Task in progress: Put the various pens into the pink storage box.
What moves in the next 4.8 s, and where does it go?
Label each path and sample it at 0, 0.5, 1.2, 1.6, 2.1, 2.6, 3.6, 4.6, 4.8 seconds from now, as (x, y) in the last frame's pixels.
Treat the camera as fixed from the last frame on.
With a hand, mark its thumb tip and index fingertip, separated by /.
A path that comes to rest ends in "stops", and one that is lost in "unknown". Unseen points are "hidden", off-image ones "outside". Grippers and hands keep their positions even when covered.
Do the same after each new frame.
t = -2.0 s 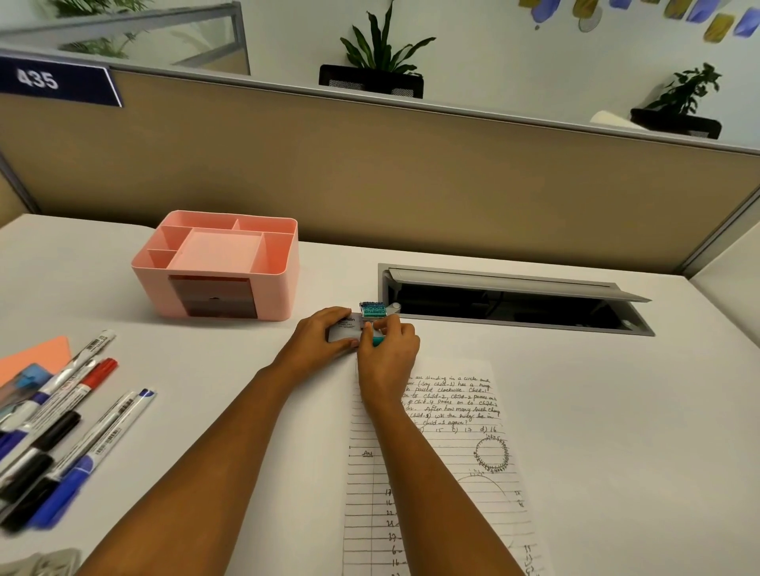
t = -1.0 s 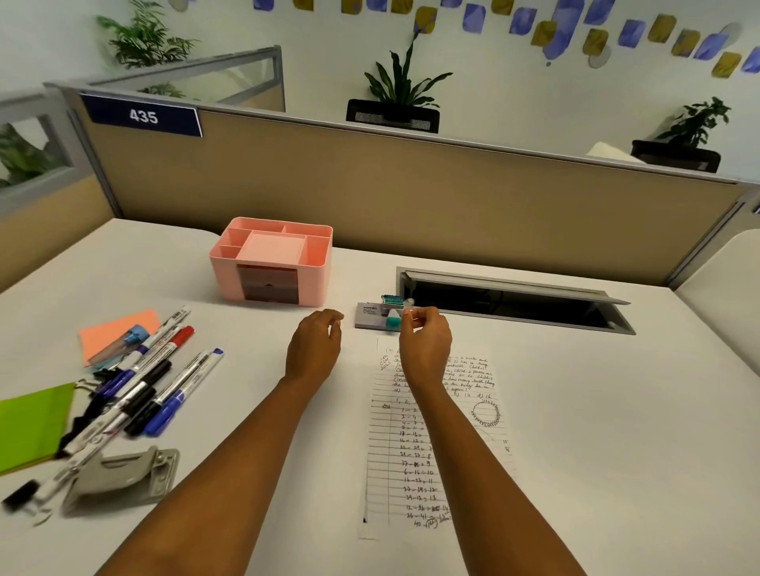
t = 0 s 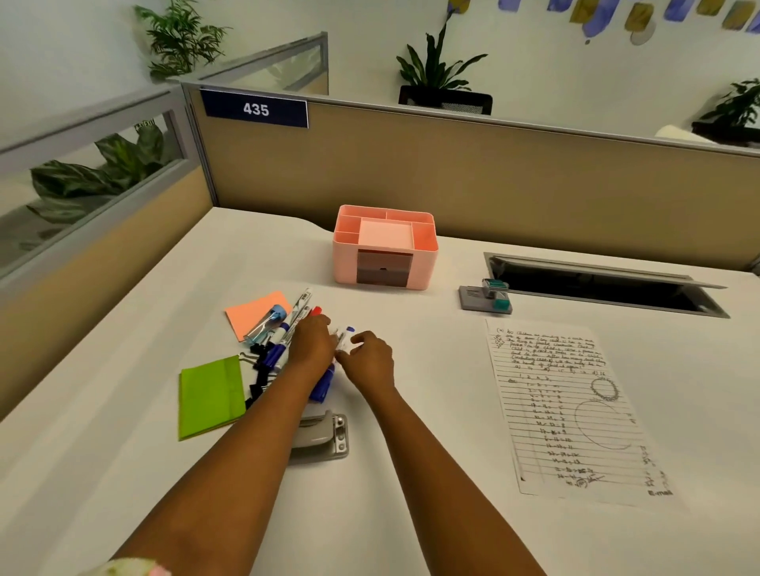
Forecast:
blue-capped marker: (334, 362) (349, 358) (404, 300) (399, 290) (361, 284) (286, 268) (285, 282) (344, 270) (347, 268)
slim black-capped marker: (316, 369) (316, 373) (372, 287) (355, 282) (345, 284) (279, 262) (277, 273) (341, 261) (341, 259)
red-capped marker: (310, 318) hidden hidden hidden hidden (306, 320) (337, 331) hidden hidden
dark blue-capped marker: (281, 346) (281, 346) (281, 346) (281, 346) (281, 346) (281, 346) (332, 328) (346, 271) (349, 269)
left hand: (333, 334)/(326, 321) (336, 347)/(334, 343) (350, 295)/(348, 291) (358, 290)/(359, 284) (363, 297)/(358, 288) (302, 265)/(296, 268) (302, 279)/(303, 281) (335, 256)/(337, 252) (349, 268)/(345, 256)
right hand: (338, 347)/(353, 338) (335, 349)/(359, 345) (400, 271)/(390, 281) (380, 293)/(387, 266) (347, 273)/(361, 272) (322, 336)/(294, 317) (346, 343)/(350, 334) (316, 242)/(340, 224) (326, 247)/(344, 236)

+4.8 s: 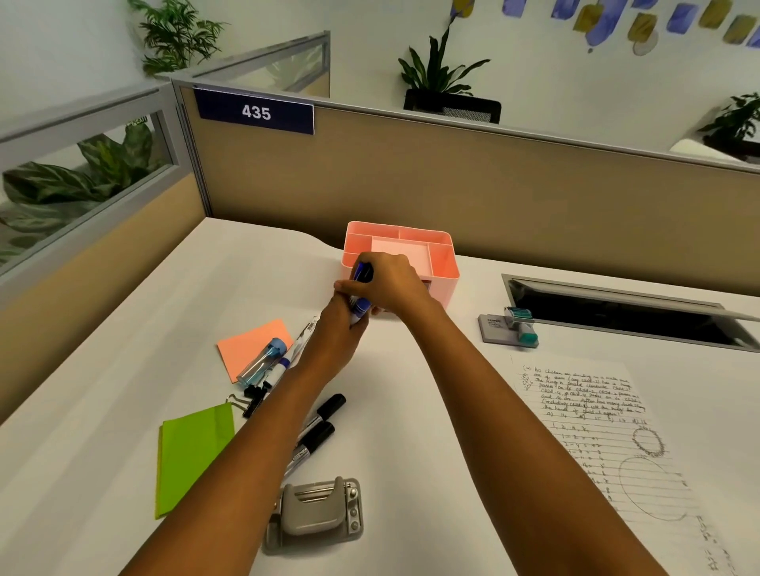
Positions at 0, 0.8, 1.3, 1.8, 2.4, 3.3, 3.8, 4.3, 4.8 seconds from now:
blue-capped marker: (360, 299) (374, 213) (370, 230) (362, 230) stops
slim black-capped marker: (354, 291) (367, 212) (363, 229) (348, 238) stops
red-capped marker: hidden (376, 218) (370, 237) (369, 225) stops
dark blue-capped marker: (362, 302) (377, 214) (373, 231) (371, 213) (369, 237) stops
thick black-capped marker: (313, 420) (313, 420) (313, 420) (313, 420) (313, 420) (309, 437) (305, 419) (316, 372) (369, 322)
thick black-capped marker: (298, 456) (298, 456) (298, 456) (298, 456) (298, 456) (298, 456) (294, 468) (341, 407) (375, 337)
left hand: (363, 301)/(358, 286) (368, 276)/(355, 251) (361, 280)/(353, 261) (358, 277)/(354, 259) (355, 277)/(351, 257) (341, 398)/(337, 398) (334, 398)/(336, 378) (330, 331)/(329, 315) (331, 290)/(326, 285)
right hand: (338, 278)/(357, 264) (378, 182)/(386, 181) (367, 215)/(377, 205) (377, 188)/(374, 177) (385, 219)/(376, 209) (342, 419)/(338, 397) (334, 450)/(327, 427) (372, 356)/(367, 356) (351, 317)/(356, 315)

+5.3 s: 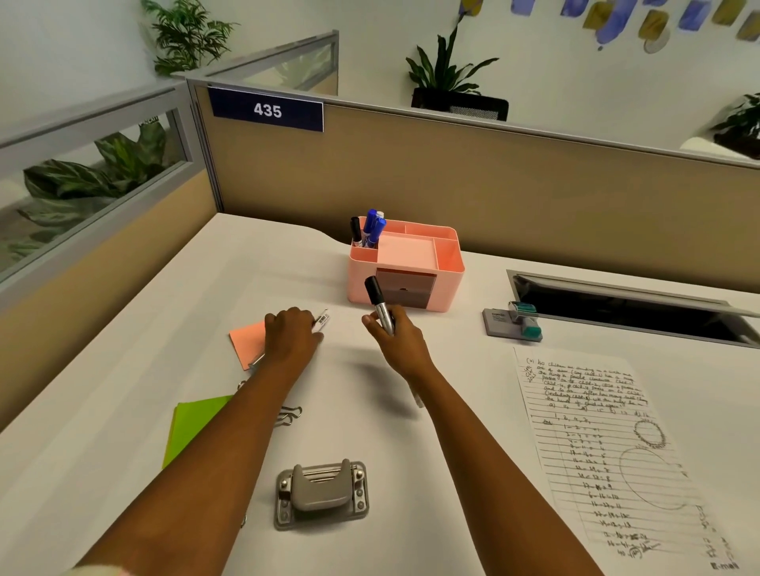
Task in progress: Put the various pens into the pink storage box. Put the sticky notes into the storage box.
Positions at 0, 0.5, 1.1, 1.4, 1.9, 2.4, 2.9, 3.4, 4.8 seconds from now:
thick black-capped marker: (385, 318) (374, 305) (364, 327) (374, 328) (365, 340) (380, 220) (372, 241) (375, 248) (375, 248)
thick black-capped marker: (400, 354) (394, 348) (392, 306) (375, 316) (375, 336) (387, 224) (376, 245) stops
white marker with blue band: (313, 329) (336, 303) (347, 313) (357, 314) (355, 322) (331, 294) (330, 294) (325, 272) (379, 234)
orange sticky notes: (249, 343) (249, 343) (249, 343) (249, 343) (249, 343) (249, 343) (249, 343) (249, 343) (287, 342)
left hand: (317, 327)/(310, 321) (330, 282)/(340, 280) (356, 283)/(361, 282) (362, 285)/(370, 283) (362, 290)/(373, 288) (335, 266)/(344, 264) (334, 266)/(344, 264) (314, 257)/(330, 251) (309, 331)/(290, 311)
right hand: (364, 313)/(373, 315) (368, 295)/(370, 297) (392, 264)/(388, 254) (368, 271)/(371, 262) (362, 304)/(367, 293) (398, 201)/(398, 190) (377, 232)/(375, 224) (323, 281)/(334, 264) (333, 269)/(335, 254)

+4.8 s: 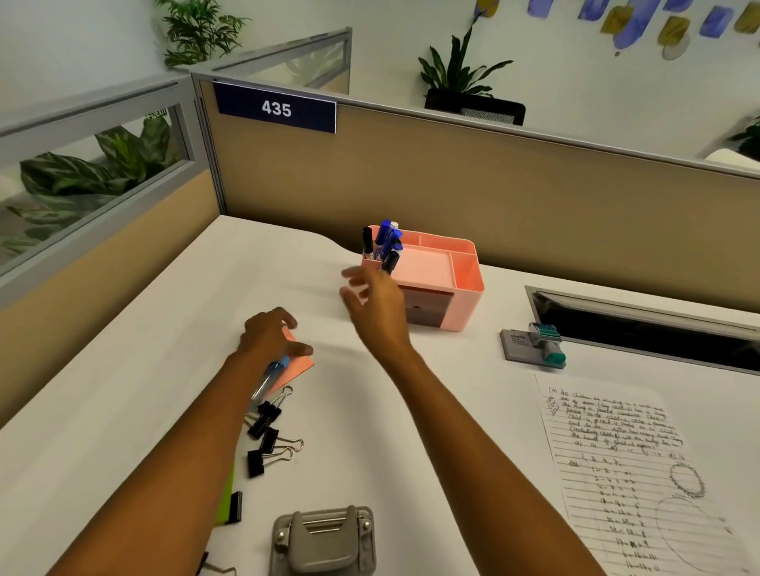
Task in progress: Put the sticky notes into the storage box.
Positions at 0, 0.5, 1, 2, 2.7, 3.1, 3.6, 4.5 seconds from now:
orange sticky notes: (289, 362) (312, 340) (351, 342) (376, 363) (342, 338) (358, 338) (393, 355) (359, 354)
green sticky notes: (226, 499) (226, 499) (226, 499) (185, 510) (278, 357) (345, 354) (387, 368) (342, 372)
yellow sticky notes: hidden hidden hidden (173, 518) (173, 518) (173, 518) (202, 505) (262, 393)
left hand: (313, 351)/(293, 327) (338, 303)/(328, 292) (267, 398)/(264, 366) (237, 452)/(237, 421) (292, 293)/(303, 289) (296, 293)/(318, 302) (251, 470)/(224, 393) (258, 327)/(260, 320)
right hand: (343, 287)/(345, 269) (320, 336)/(329, 327) (366, 342)/(378, 332) (392, 361)/(401, 350) (361, 342)/(376, 324) (361, 348)/(393, 321) (396, 366)/(415, 344) (371, 368)/(377, 348)

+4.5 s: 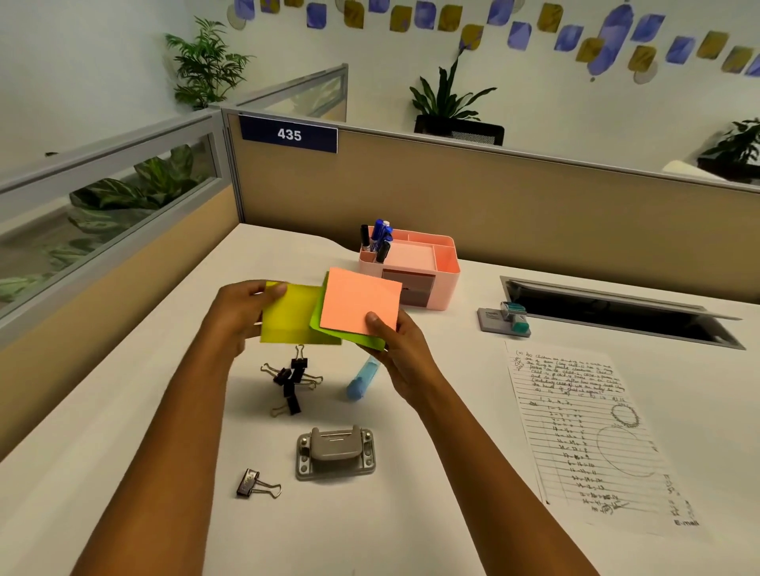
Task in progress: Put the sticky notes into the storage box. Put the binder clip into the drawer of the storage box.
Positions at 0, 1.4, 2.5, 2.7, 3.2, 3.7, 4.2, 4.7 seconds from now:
orange sticky notes: (360, 304) (454, 229) (445, 259) stops
green sticky notes: (348, 315) (453, 238) (440, 259) stops
yellow sticky notes: (297, 315) (462, 227) (439, 259) stops
black binder clip: (299, 362) hidden hidden hidden (301, 357) (303, 357) (307, 351) (312, 343)
black binder clip: (299, 376) hidden hidden hidden (308, 378) (305, 375) (324, 344) (318, 325)
left hand: (287, 286)/(287, 284) (354, 274)/(351, 274) (330, 310)/(336, 309) (316, 325)/(316, 320) (305, 355)/(298, 342) (297, 353)/(306, 345) (309, 354)/(307, 351) (309, 318)/(324, 324)
right hand: (369, 316)/(373, 307) (470, 223)/(477, 223) (418, 264)/(418, 261) (374, 299)/(374, 294) (307, 388)/(310, 363) (313, 382)/(320, 371) (336, 353)/(335, 352) (324, 332)/(327, 326)

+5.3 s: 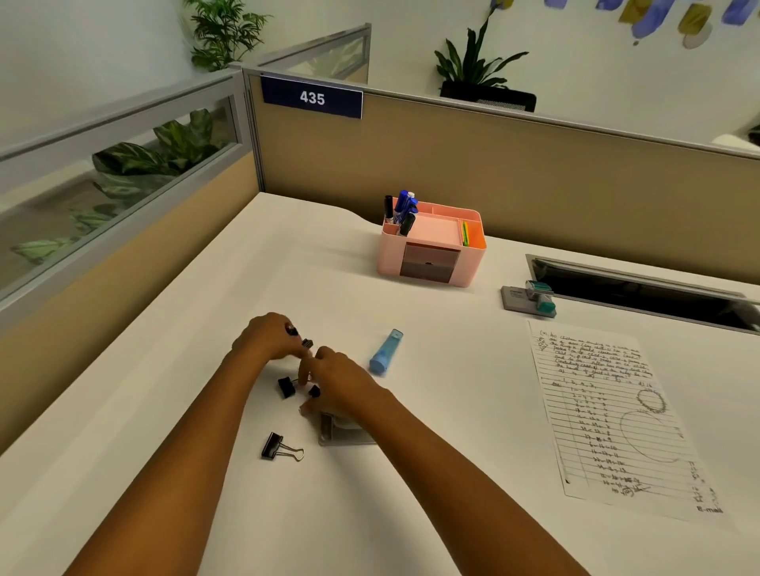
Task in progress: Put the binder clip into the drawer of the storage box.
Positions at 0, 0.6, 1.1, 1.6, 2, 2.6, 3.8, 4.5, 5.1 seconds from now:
black binder clip: (291, 330) (289, 367) (278, 355) (328, 287) (377, 282) hidden (447, 287) (460, 291) (469, 257)
black binder clip: (308, 344) (308, 344) (304, 344) (353, 317) (384, 291) hidden (452, 294) (464, 296) (475, 263)
black binder clip: (313, 391) (333, 358) (338, 342) (343, 328) (381, 295) hidden (443, 286) (452, 287) (461, 252)
black binder clip: (287, 386) (292, 385) (280, 376) (319, 306) (375, 293) hidden (446, 295) (457, 296) (465, 262)
left hand: (310, 350)/(293, 347) (305, 396)/(290, 377) (298, 375)/(281, 371) (335, 271)/(333, 289) (377, 262)/(384, 262) (397, 256)/(376, 253) (420, 258)/(421, 260) (420, 262)/(433, 262) (423, 271)/(438, 274)
right hand: (301, 407)/(302, 375) (322, 352)/(327, 347) (294, 349)/(305, 333) (355, 307)/(341, 312) unknown

